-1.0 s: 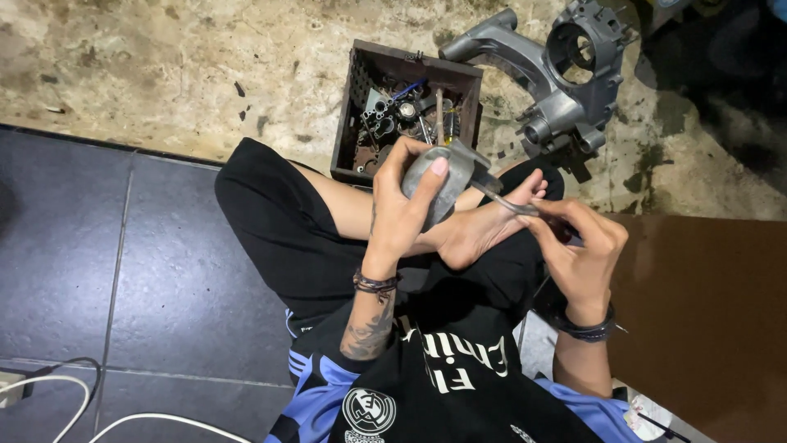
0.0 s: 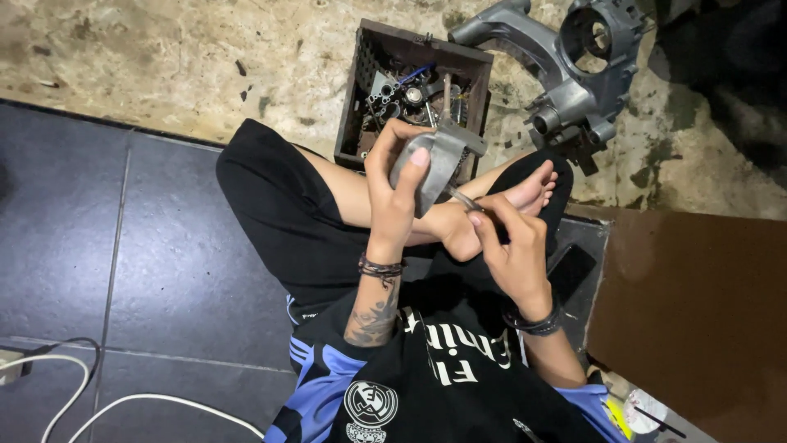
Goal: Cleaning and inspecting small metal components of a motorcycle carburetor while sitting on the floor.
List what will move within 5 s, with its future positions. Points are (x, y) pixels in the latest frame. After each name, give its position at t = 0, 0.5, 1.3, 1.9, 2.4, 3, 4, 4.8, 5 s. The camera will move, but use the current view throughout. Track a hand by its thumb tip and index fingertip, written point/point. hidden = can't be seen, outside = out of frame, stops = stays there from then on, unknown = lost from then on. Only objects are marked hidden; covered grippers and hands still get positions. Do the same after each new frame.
grey metal engine component with spring: (433, 164) (406, 157) (396, 158) (418, 154) (417, 153) (400, 148) (408, 156) (414, 166) (418, 166)
small cleaning brush: (469, 203) (455, 213) (451, 220) (454, 206) (459, 201) (444, 206) (445, 213) (442, 226) (464, 198)
left hand: (426, 150)/(431, 145) (366, 137)/(396, 133) (347, 140)/(378, 128) (429, 178)/(411, 113) (437, 192)/(405, 114) (359, 122)/(417, 116) (370, 119)/(401, 98) (377, 130)/(403, 119) (381, 131)/(403, 120)
right hand: (471, 211)/(468, 207) (474, 227)/(471, 224) (463, 232)/(463, 231) (445, 217)/(454, 216) (447, 208)/(462, 203) (450, 226)/(446, 214) (449, 222)/(438, 223) (445, 225)/(438, 226) (471, 202)/(457, 203)

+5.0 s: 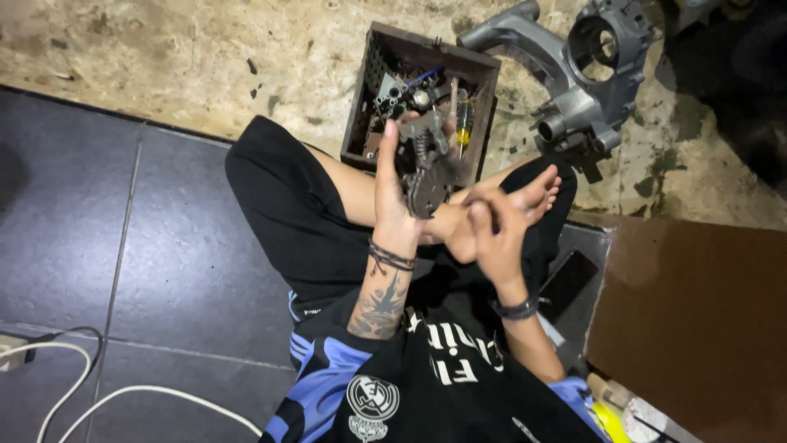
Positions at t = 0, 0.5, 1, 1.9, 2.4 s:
grey metal engine component with spring: (425, 164) (417, 156) (429, 167) (414, 159) (415, 176)
small cleaning brush: (471, 197) (467, 194) (472, 199) (450, 232) (471, 210)
left hand: (390, 128)/(412, 117) (373, 123)/(399, 112) (389, 125)/(417, 112) (372, 120)/(401, 110) (383, 127)/(427, 122)
right hand: (477, 201)/(464, 202) (473, 208)/(461, 210) (479, 206)/(462, 209) (454, 240)/(445, 243) (488, 218)/(467, 230)

